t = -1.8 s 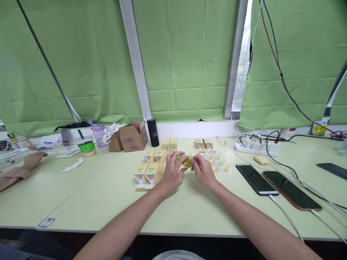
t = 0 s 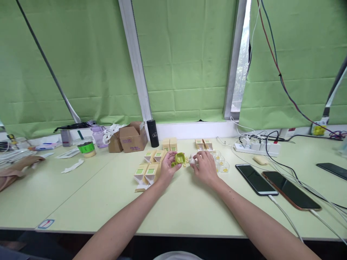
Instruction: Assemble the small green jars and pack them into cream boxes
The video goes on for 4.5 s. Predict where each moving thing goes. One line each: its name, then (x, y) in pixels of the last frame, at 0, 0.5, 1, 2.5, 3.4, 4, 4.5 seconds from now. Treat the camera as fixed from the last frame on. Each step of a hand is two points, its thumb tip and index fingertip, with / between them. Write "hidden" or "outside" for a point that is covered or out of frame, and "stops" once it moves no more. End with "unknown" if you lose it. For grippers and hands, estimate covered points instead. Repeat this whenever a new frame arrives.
left hand: (184, 164)/(177, 154) (183, 164)/(177, 155) (183, 165)/(178, 155) (184, 167)/(182, 156) (185, 167)/(183, 157) (184, 163)/(182, 153) (186, 166)/(186, 154)
right hand: (193, 163)/(193, 160) (195, 155)/(195, 156) (195, 158)/(196, 154) (188, 162)/(190, 159) (188, 161)/(186, 156) (189, 158)/(189, 157) (188, 161)/(191, 161)

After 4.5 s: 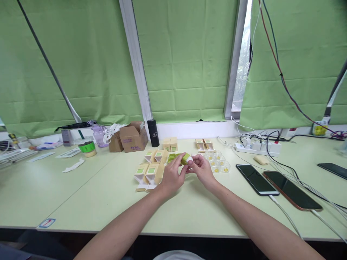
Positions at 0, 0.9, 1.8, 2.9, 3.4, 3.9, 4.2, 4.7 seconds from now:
right hand: (188, 160)/(191, 160) (187, 166)/(184, 161) (190, 167)/(184, 161) (190, 166)/(186, 160) (189, 165)/(185, 158) (188, 166)/(188, 154) (189, 164)/(190, 154) (191, 157)/(192, 155)

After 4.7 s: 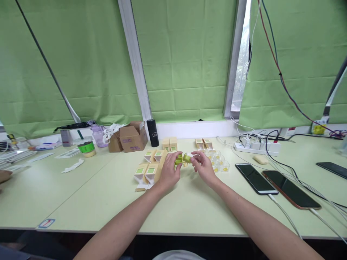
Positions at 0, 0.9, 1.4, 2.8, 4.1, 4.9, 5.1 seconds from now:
green square jar lid: (186, 158) (185, 158) (180, 154) (177, 145) (179, 152) (184, 156) (185, 157)
white inner jar cup: (190, 159) (185, 156) (182, 154) (181, 147) (181, 155) (185, 160) (186, 161)
clear outer jar base: hidden hidden hidden (194, 162) (187, 163) stops
left hand: (181, 163)/(183, 153) (184, 163)/(183, 154) (182, 156)/(180, 155) (178, 145)/(179, 148) (181, 152)/(181, 154) (186, 157)/(184, 155) (187, 158)/(185, 156)
right hand: (190, 157)/(191, 155) (200, 160)/(201, 160) (207, 168)/(207, 166) (191, 161)/(191, 157) (187, 163)/(191, 157) stops

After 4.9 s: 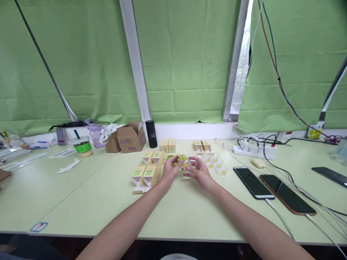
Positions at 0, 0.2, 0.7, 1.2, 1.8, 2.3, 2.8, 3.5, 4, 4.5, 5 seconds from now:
green square jar lid: (182, 159) (183, 160) (183, 162) (185, 162) (186, 161) (188, 160) (190, 160) (187, 160) (184, 163) (189, 174) (189, 175)
clear outer jar base: (187, 166) (186, 167) (185, 167) (185, 167) (186, 166) (188, 165) (192, 163) (188, 163) (186, 166) (190, 179) (190, 181)
left hand: (185, 160)/(183, 158) (185, 161)/(184, 158) (186, 163)/(184, 160) (186, 162)/(184, 158) (187, 165)/(183, 158) (184, 161)/(181, 156) (185, 162)/(182, 159) (189, 167)/(183, 155) (187, 170)/(185, 160) (191, 182)/(190, 173) (185, 163)/(184, 160)
right hand: (186, 167)/(190, 159) (186, 167)/(188, 159) (185, 169)/(186, 160) (186, 167)/(188, 157) (187, 164)/(188, 159) (192, 161)/(192, 155) (194, 160)/(193, 156) (189, 165)/(194, 154) (202, 150)/(202, 149) (199, 154)/(200, 157) (202, 152)/(197, 150)

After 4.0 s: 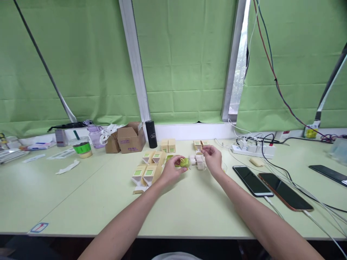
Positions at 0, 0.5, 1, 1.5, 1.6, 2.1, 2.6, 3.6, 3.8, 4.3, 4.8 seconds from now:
green square jar lid: (184, 162) (189, 173) stops
clear outer jar base: (185, 165) (190, 178) stops
cream box with green label: (197, 145) (197, 145) (196, 144) (182, 146) (177, 151) (177, 147) (190, 159) (188, 162) (188, 159) (190, 150) (189, 150)
left hand: (187, 170)/(185, 159) (191, 181)/(190, 173) (185, 163)/(184, 160) (174, 149)/(176, 152) (171, 147)/(174, 152) (177, 152)/(172, 146) (183, 165)/(184, 152) (183, 165)/(184, 153) (183, 164)/(181, 151) (184, 164)/(182, 153) (184, 164)/(186, 155)
right hand: (202, 150)/(201, 148) (198, 154)/(199, 157) (201, 151)/(196, 150) (192, 159)/(183, 155) (189, 166)/(180, 165) (192, 163)/(189, 160) (194, 163)/(192, 152) (195, 166)/(193, 153) (193, 164)/(193, 152) (192, 159)/(197, 149) (194, 158)/(192, 152)

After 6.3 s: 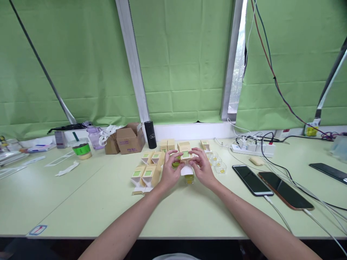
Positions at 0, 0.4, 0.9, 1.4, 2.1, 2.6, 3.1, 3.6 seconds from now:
left hand: (184, 162)/(183, 155) (191, 174)/(185, 151) (187, 166)/(183, 152) (184, 163)/(180, 153) stops

